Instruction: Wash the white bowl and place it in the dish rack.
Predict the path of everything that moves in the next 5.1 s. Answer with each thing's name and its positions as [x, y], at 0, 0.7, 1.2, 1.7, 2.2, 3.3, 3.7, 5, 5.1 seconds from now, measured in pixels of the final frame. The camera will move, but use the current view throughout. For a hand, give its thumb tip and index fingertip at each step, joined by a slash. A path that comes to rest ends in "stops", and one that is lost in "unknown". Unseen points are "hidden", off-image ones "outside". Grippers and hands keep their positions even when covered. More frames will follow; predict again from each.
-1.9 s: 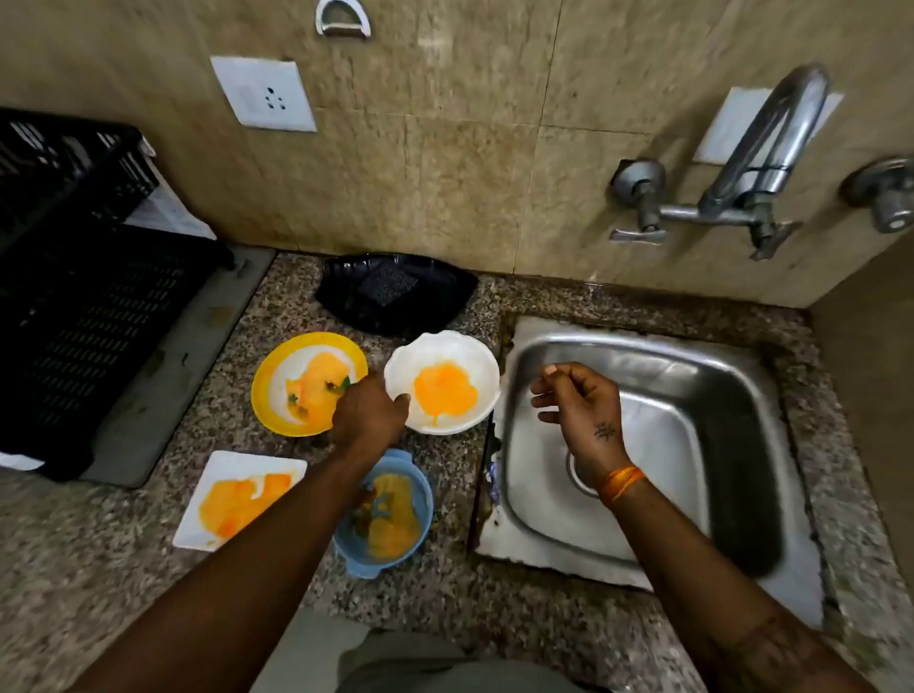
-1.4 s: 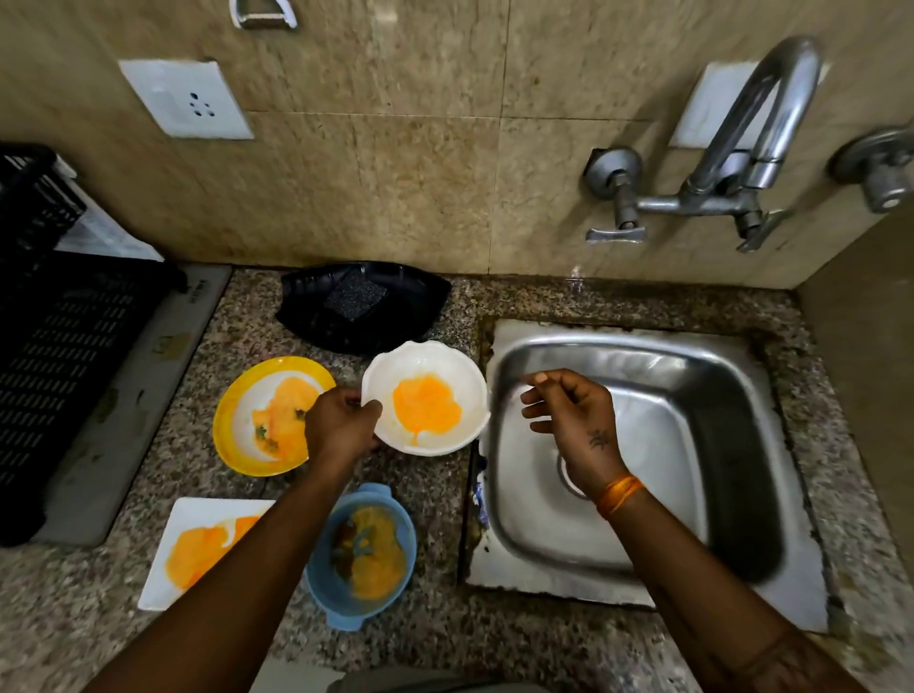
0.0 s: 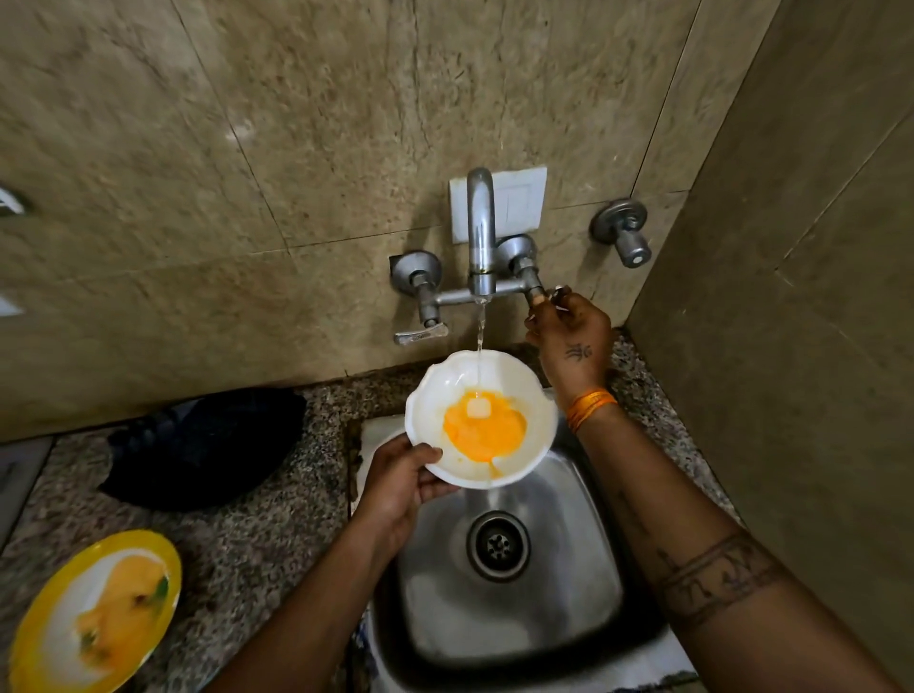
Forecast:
white scalloped bowl: [481, 419] [487, 404] [468, 407] [476, 424] [473, 418] [465, 415] [464, 412] [467, 488] [468, 489]
left hand: [438, 456]/[444, 432] [429, 414]/[447, 417] [409, 397]/[427, 409] [423, 402]/[437, 415] [420, 401]/[427, 408] [423, 422]/[429, 412] [442, 427]/[438, 411] [419, 437]/[436, 445] [420, 436]/[436, 445]
right hand: [536, 297]/[534, 305] [421, 456]/[439, 413] [421, 467]/[442, 434] [470, 457]/[505, 414] [490, 486]/[495, 432] [504, 490]/[476, 456] [490, 486]/[468, 458] [473, 511]/[479, 480] [474, 510]/[479, 477]

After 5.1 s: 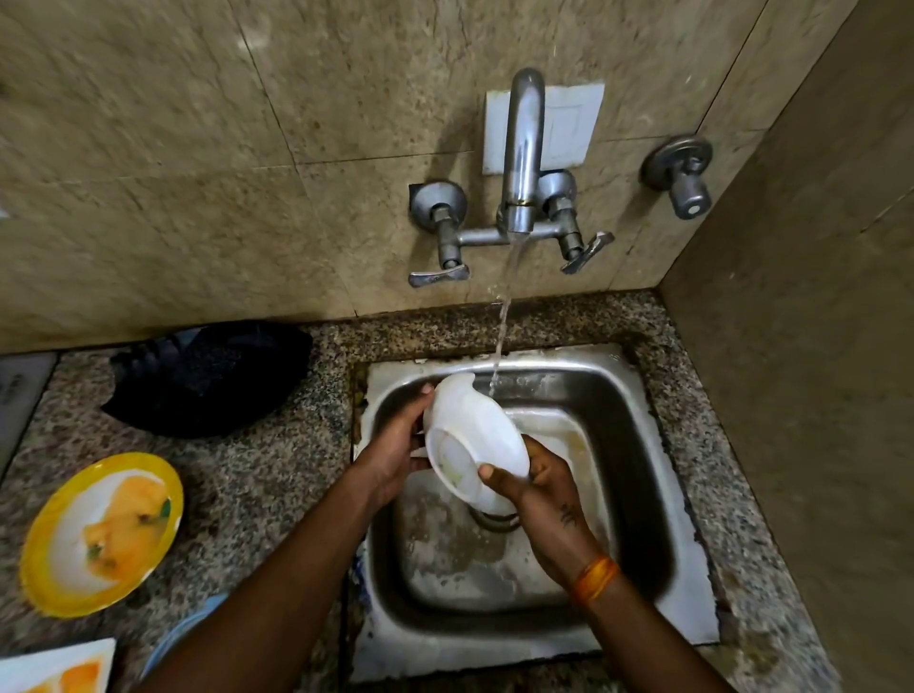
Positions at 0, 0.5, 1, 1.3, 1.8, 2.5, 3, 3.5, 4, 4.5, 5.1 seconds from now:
white scalloped bowl: [476, 444] [492, 416] [514, 357] [521, 359] [515, 370] [476, 350] [502, 373] [525, 370] [522, 411] [476, 460] [503, 421]
left hand: [429, 386]/[444, 397] [449, 384]/[458, 398] [456, 326]/[468, 336] [456, 334]/[471, 347] [465, 348]/[473, 347] [427, 354]/[430, 331] [485, 365]/[458, 313] [481, 420]/[479, 376] [468, 419]/[483, 380] [519, 409]/[526, 391] [471, 395]/[482, 382]
right hand: [481, 467]/[488, 435] [499, 485]/[487, 456] [454, 412]/[454, 377] [447, 385]/[461, 338] [460, 419]/[474, 363] [491, 447]/[487, 386] [540, 360]/[529, 358] [566, 368]/[551, 364] [558, 413]/[550, 413] [521, 441]/[513, 427] [545, 383]/[535, 387]

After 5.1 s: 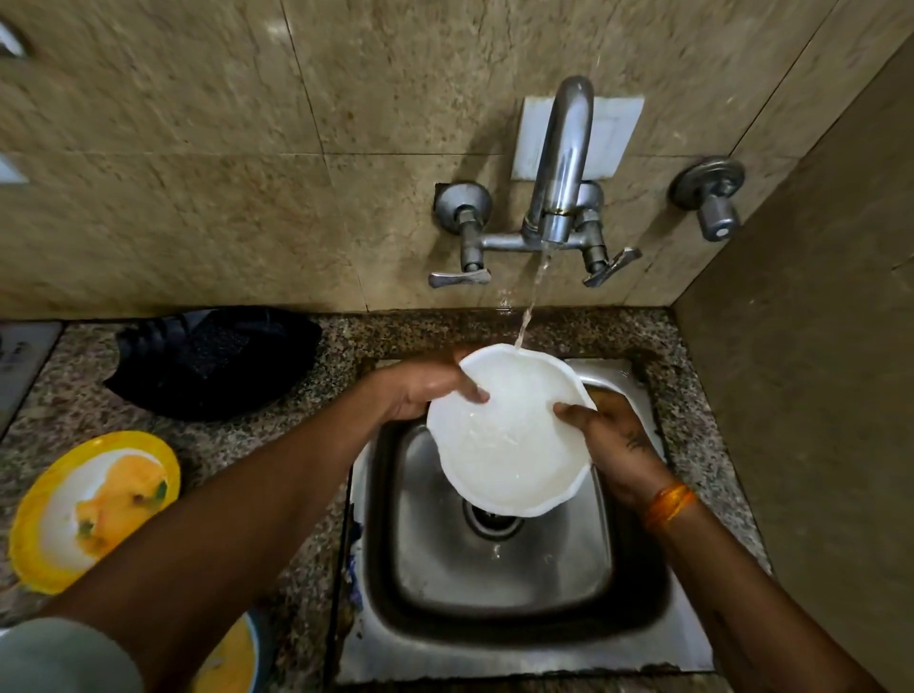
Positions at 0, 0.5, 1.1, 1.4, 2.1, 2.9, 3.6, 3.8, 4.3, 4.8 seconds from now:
white scalloped bowl: [511, 429] [528, 447] [462, 367] [470, 366] [484, 410] [506, 399] [501, 402] [512, 394] [548, 383] [520, 393]
left hand: [480, 399]/[492, 388] [478, 404]/[503, 379] [412, 369]/[422, 347] [418, 368]/[433, 336] [479, 355]/[488, 351] [500, 413]/[494, 374] [504, 385]/[503, 368] [508, 317]/[504, 331] [569, 305]/[550, 319] [496, 352]/[505, 351]
right hand: [557, 394]/[547, 397] [499, 345]/[520, 364] [482, 459]/[479, 400] [492, 465]/[485, 405] [496, 424]/[495, 409] [556, 312]/[530, 343] [529, 319]/[536, 360] [555, 305]/[562, 368] [611, 335]/[580, 351] [578, 349]/[554, 353]

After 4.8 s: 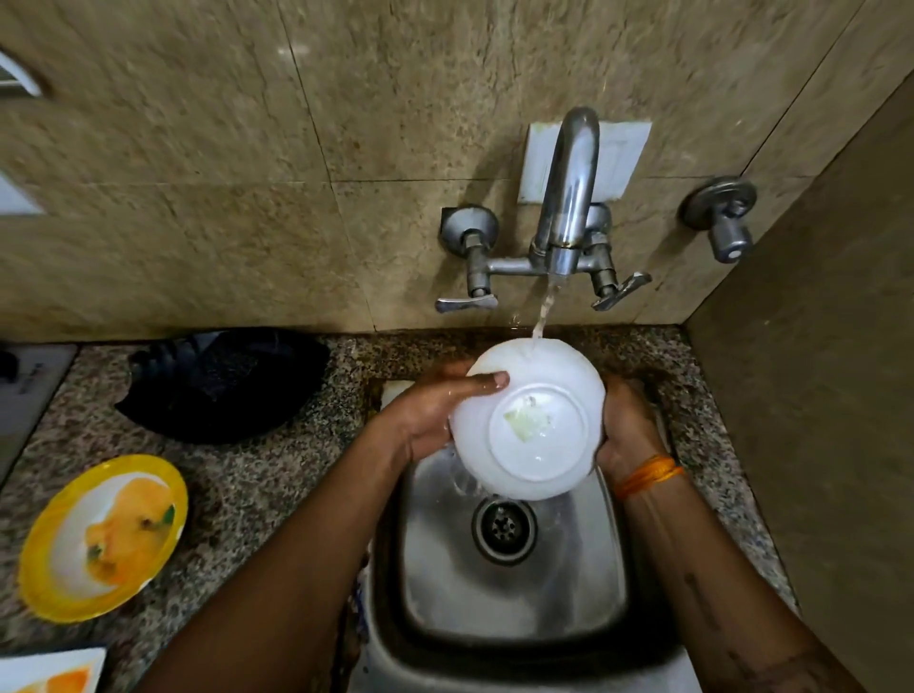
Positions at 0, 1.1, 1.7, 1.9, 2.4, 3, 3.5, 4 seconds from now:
white scalloped bowl: [528, 419] [495, 385] [502, 377] [488, 390] [483, 441] [477, 479] [331, 497] outside
left hand: [504, 378]/[513, 376] [457, 369]/[487, 371] [476, 379]/[505, 375] [481, 381]/[505, 373] [448, 415]/[456, 413] [442, 448]/[449, 436] [267, 485]/[296, 462] outside
right hand: [588, 372]/[563, 375] [513, 419]/[553, 367] [495, 366]/[510, 365] [501, 374]/[502, 370] [607, 336]/[623, 296] [601, 380]/[621, 348] [387, 478]/[395, 470] outside

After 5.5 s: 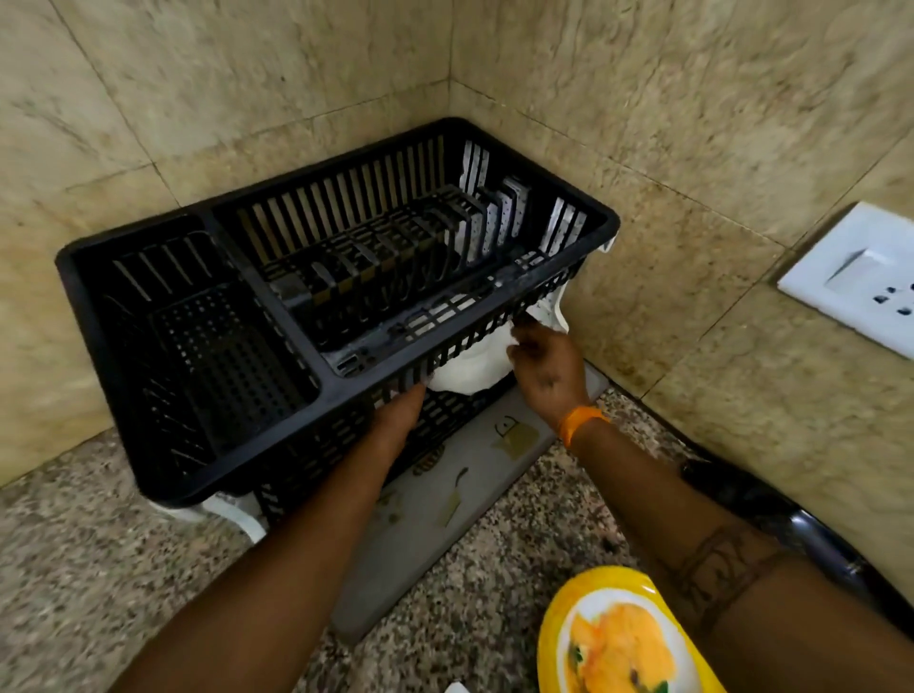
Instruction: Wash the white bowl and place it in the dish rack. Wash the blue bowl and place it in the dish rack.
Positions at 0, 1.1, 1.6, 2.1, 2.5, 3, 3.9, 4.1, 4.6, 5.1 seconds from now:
white scalloped bowl: [477, 360] [492, 382] [492, 382] [492, 382] [492, 382] hidden hidden hidden hidden hidden
left hand: [433, 378]/[424, 387] outside outside outside outside outside outside outside outside outside
right hand: [513, 347]/[512, 335] outside outside outside outside unknown

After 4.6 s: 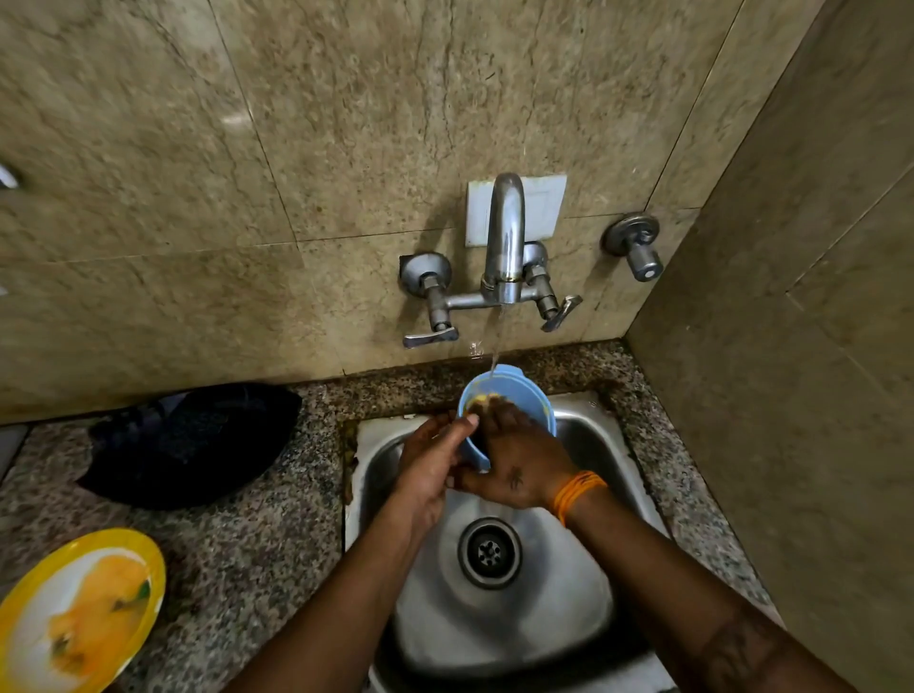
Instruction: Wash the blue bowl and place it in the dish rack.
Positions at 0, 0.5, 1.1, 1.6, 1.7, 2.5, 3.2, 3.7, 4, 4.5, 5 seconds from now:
blue bowl with handles: [507, 412] [493, 415] [486, 422] [473, 417] [480, 410] [480, 412] [459, 428] [458, 429] [464, 426] [445, 470] [464, 525]
left hand: [476, 423]/[474, 423] [461, 411]/[458, 411] [456, 395]/[451, 382] [457, 384]/[455, 377] [464, 378]/[454, 363] [468, 421]/[457, 384] [425, 422]/[419, 402] [432, 428]/[429, 411] [452, 450]/[440, 410] [409, 432]/[438, 436] [447, 489]/[441, 475]
right hand: [448, 474]/[466, 409] [453, 483]/[455, 453] [480, 486]/[456, 443] [494, 452]/[469, 434] [518, 440]/[487, 420] [458, 474]/[449, 457] [448, 494]/[435, 472] [479, 485]/[468, 457] [451, 486]/[446, 469] [457, 485]/[455, 487] [498, 506]/[475, 512]

